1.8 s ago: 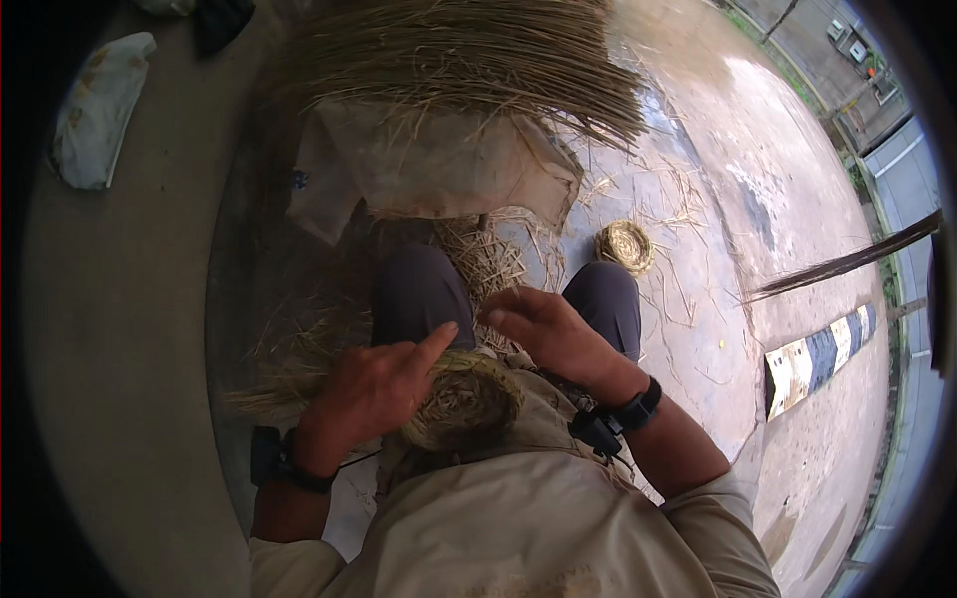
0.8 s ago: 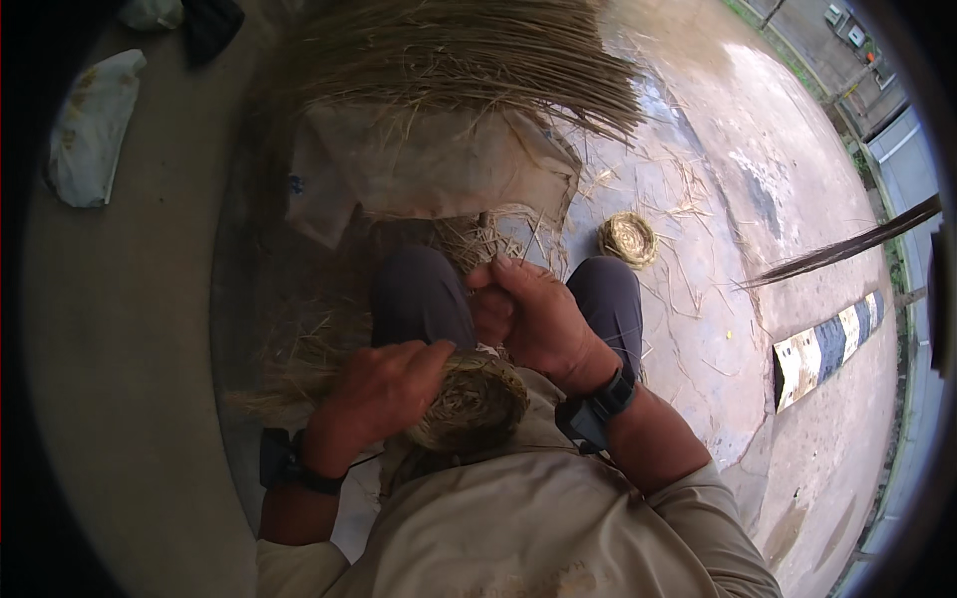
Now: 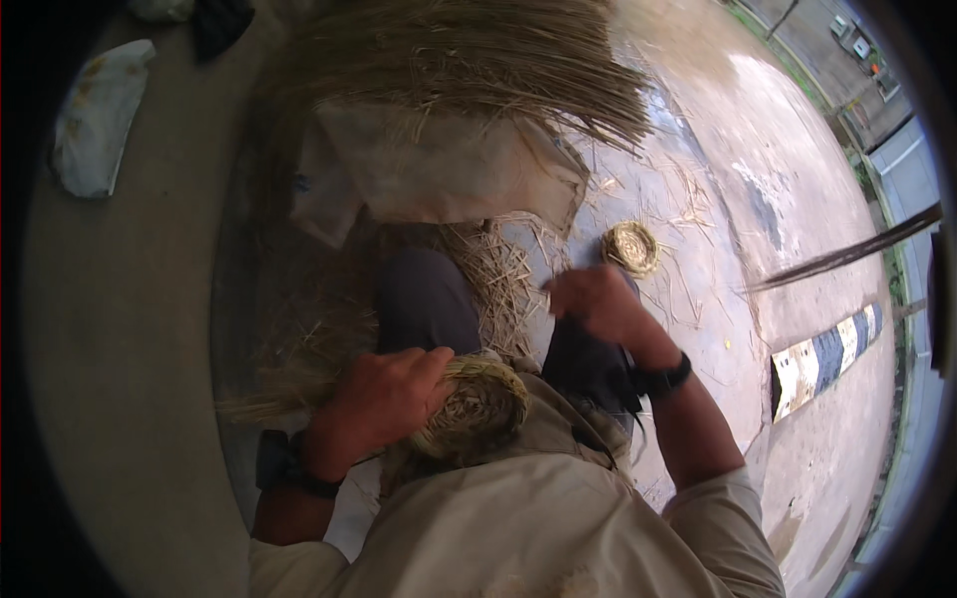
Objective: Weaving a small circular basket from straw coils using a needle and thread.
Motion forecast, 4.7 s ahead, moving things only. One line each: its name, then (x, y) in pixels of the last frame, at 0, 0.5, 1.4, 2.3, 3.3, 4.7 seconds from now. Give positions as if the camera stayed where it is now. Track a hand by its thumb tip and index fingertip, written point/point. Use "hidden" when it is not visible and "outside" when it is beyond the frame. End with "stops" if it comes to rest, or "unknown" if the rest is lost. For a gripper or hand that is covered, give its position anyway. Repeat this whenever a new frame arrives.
small coiled straw basket: (468, 405) (477, 406) (406, 357) (427, 345) (474, 358) (250, 312)
left hand: (440, 382)/(444, 359) (436, 387)/(437, 366) (353, 343)/(345, 346) (362, 330)/(350, 325) (411, 361)/(404, 336) (206, 309)/(206, 302)
right hand: (554, 292)/(557, 293) (515, 319)/(499, 303) (735, 307)/(723, 309) (531, 416)/(529, 399) (471, 403)/(470, 392) (738, 324)/(735, 315)

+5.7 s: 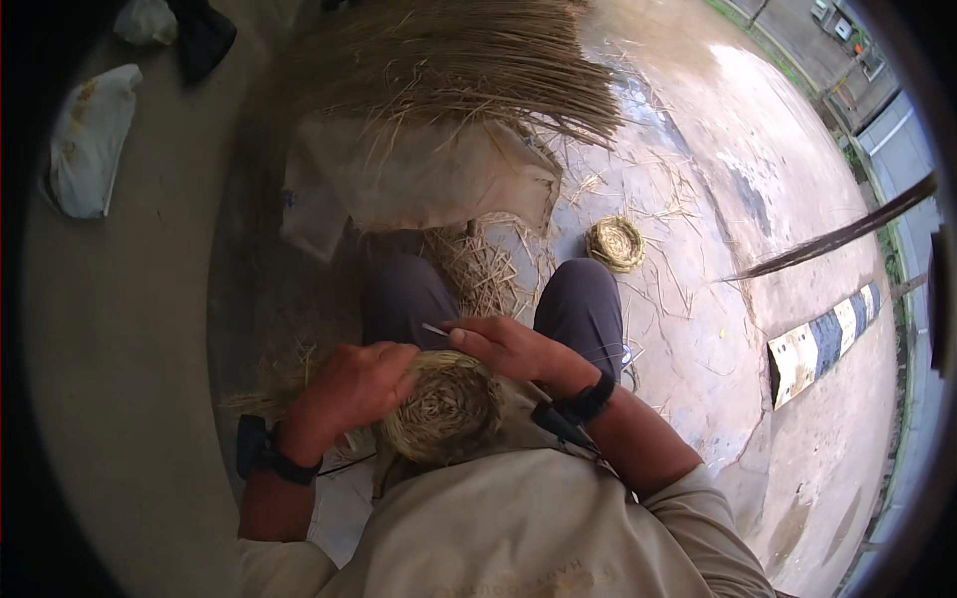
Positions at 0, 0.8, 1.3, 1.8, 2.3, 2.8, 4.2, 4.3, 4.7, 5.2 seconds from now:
small coiled straw basket: (441, 407) (442, 402) (451, 405) (441, 387) (404, 357) (443, 361) (461, 408) (466, 394) (420, 364) (229, 352)
metal needle with thread: (437, 330) (500, 231) (556, 249) (612, 268) (663, 287) (427, 364) (423, 291) hidden hidden hidden
left hand: (409, 378)/(411, 354) (416, 379)/(427, 349) (405, 386)/(405, 364) (407, 386)/(406, 358) (353, 342)/(345, 342) (392, 357)/(387, 341) (435, 379)/(432, 365) (431, 378)/(427, 368) (367, 356)/(368, 338) (192, 340)/(187, 339)
right hand: (454, 340)/(446, 331) (510, 243)/(500, 260) (494, 232)/(473, 248) (403, 474)/(391, 474) (661, 304)/(659, 292) (457, 398)/(450, 377) (438, 340)/(439, 327) (436, 304)/(438, 293) (600, 259)/(557, 267) (829, 310)/(825, 309)

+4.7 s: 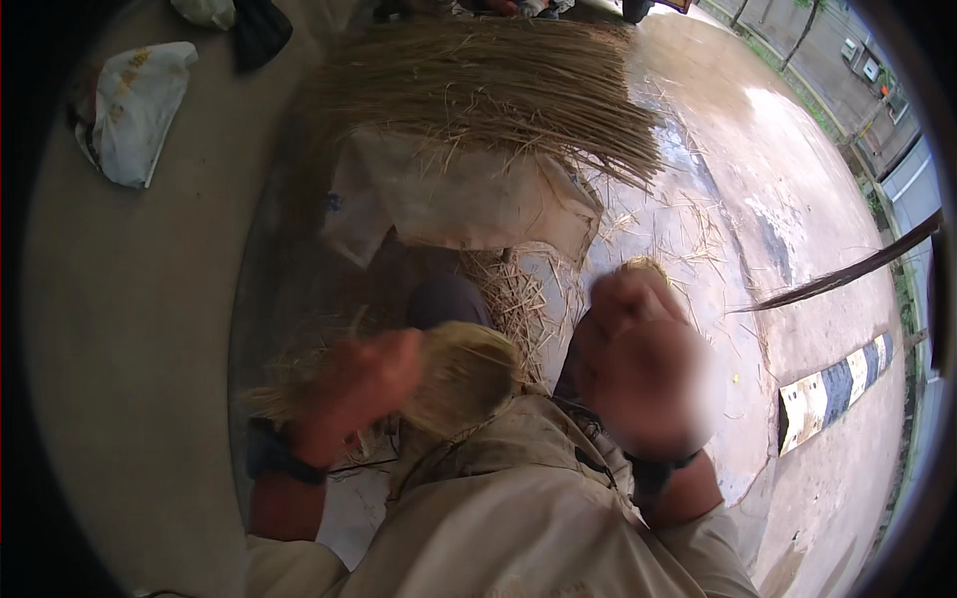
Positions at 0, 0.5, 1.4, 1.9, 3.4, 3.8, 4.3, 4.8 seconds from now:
small coiled straw basket: (458, 378) (260, 342) (494, 421) (499, 418) (498, 404) (445, 365) (501, 380) (518, 368)
metal needle with thread: hidden hidden hidden hidden hidden hidden (484, 380) (475, 359)
left hand: (407, 365)/(411, 348) (225, 325)/(218, 323) (460, 391)/(466, 364) (468, 384)/(488, 353) (456, 394)/(449, 381) (396, 344)/(383, 346) (452, 368)/(446, 357) (469, 372)/(459, 360)
right hand: (648, 295)/(614, 298) (840, 357)/(836, 356) (552, 408)/(534, 385) (619, 353)/(578, 364) (457, 488)/(447, 480) (730, 339)/(722, 331) (509, 419)/(508, 402) (500, 410)/(507, 403)

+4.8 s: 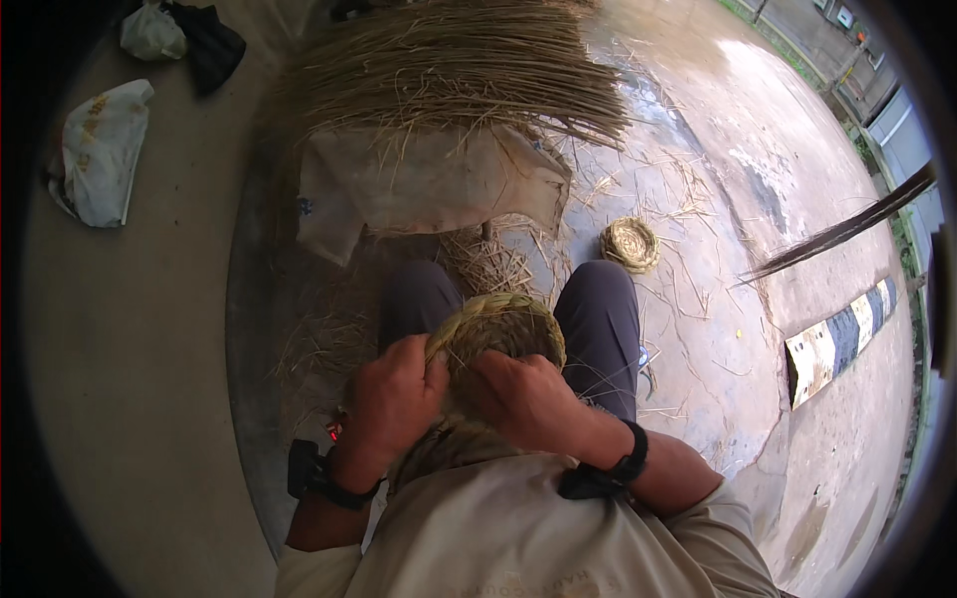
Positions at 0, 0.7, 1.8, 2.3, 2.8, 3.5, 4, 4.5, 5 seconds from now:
small coiled straw basket: (490, 347) (468, 382) (247, 341) (399, 381) (482, 411) (488, 411) (502, 413) (495, 404) (460, 372)
metal needle with thread: (443, 343) (422, 309) hidden hidden (559, 376) (606, 278) (638, 195) (410, 556) (739, 452)
left hand: (441, 357)/(429, 346) (437, 371)/(432, 349) (210, 331)/(207, 321) (351, 365)/(347, 343) (444, 380)/(453, 334) (449, 385)/(460, 353) (461, 389)/(457, 367) (452, 373)/(457, 352) (409, 348)/(402, 344)
right hand: (477, 393)/(483, 385) (490, 377)/(500, 369) (816, 274)/(812, 277) (727, 273)/(716, 256) (575, 390)/(566, 392) (585, 284)/(575, 300) (661, 208)/(641, 214) (434, 542)/(435, 531) (653, 330)/(623, 342)

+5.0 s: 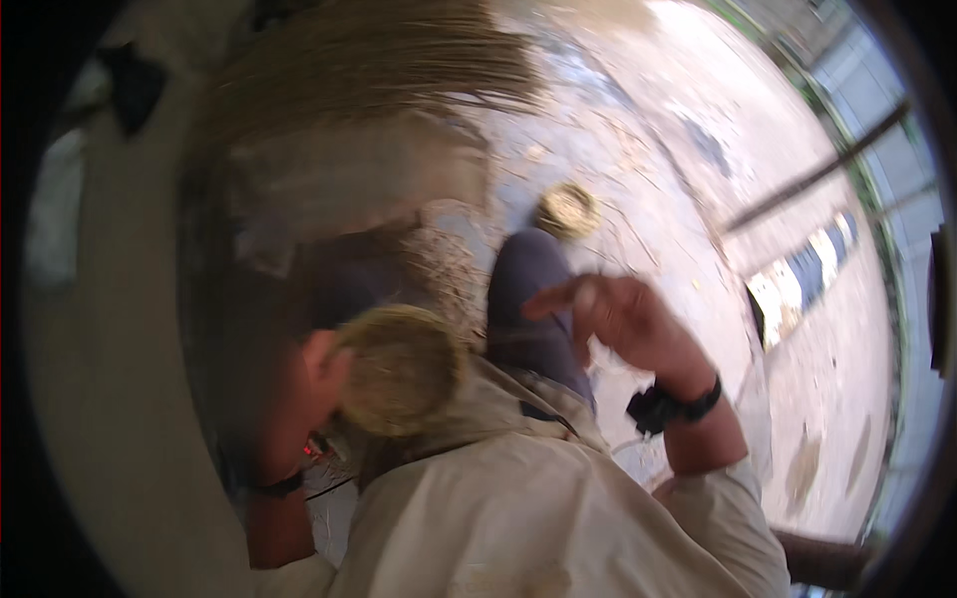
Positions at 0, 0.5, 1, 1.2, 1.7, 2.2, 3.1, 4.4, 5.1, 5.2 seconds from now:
small coiled straw basket: (398, 369) (296, 321) (198, 305) (200, 303) (360, 299) (455, 309) (292, 268) (470, 337) (448, 368) (406, 340)
metal needle with thread: (699, 413) (831, 248) (751, 268) (698, 281) (507, 320) (419, 325) hidden (395, 296) hidden hidden
left hand: (343, 354)/(337, 351) (248, 308)/(242, 279) (165, 306)/(161, 297) (166, 307)/(163, 305) (300, 297)/(292, 289) (395, 317)/(388, 296) (235, 292)/(225, 278) (413, 354)/(409, 322) (398, 361)/(399, 324) (351, 342)/(346, 309)
right hand: (574, 297)/(546, 314) (815, 251)/(789, 244) (860, 265)/(846, 257) (841, 254)/(824, 244) (545, 354)/(533, 339) (453, 370)/(449, 349) (609, 299)/(584, 300) (453, 384)/(455, 374) (451, 281)/(423, 253) (527, 278)/(502, 255)

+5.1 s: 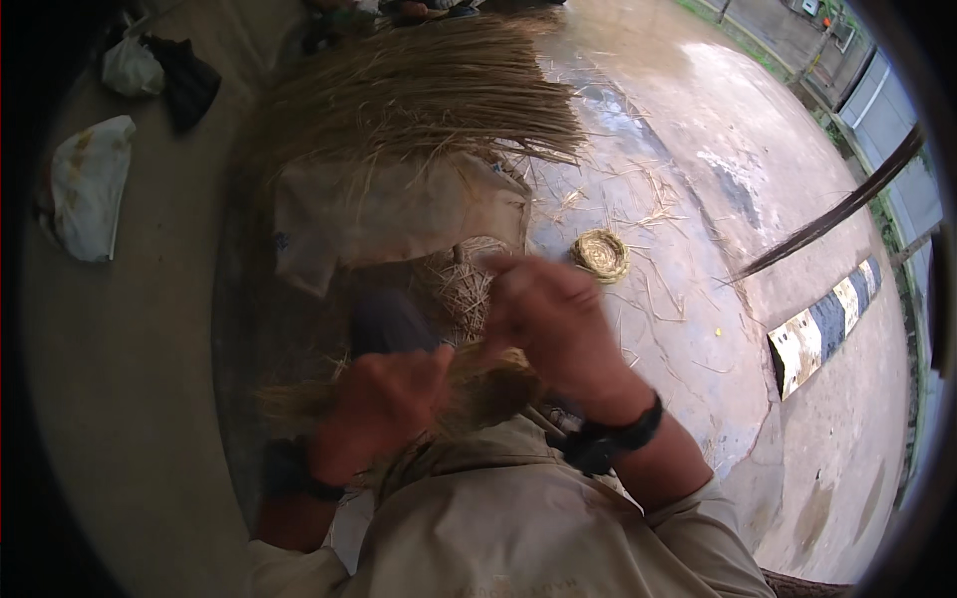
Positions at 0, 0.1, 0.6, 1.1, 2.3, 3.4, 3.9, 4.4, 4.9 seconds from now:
small coiled straw basket: (481, 392) (445, 363) (231, 359) (459, 422) (467, 422) (476, 424) (470, 400) (444, 393) (382, 353)
metal needle with thread: hidden hidden hidden hidden (466, 331) (556, 296) (395, 509) (586, 381) (705, 264)
left hand: (436, 381)/(442, 347) (393, 359)/(394, 328) (207, 350)/(199, 338) (407, 399)/(416, 360) (437, 393)/(451, 361) (426, 400)/(431, 376) (420, 399)/(422, 366) (392, 381)/(385, 376) (330, 349)/(324, 351)
right hand: (498, 313)/(475, 286) (564, 316)/(545, 295) (807, 283)/(803, 287) (514, 358)/(491, 318) (501, 356)/(492, 345) (540, 322)/(528, 345) (415, 495)/(391, 491) (607, 362)/(591, 357) (713, 296)/(702, 285)

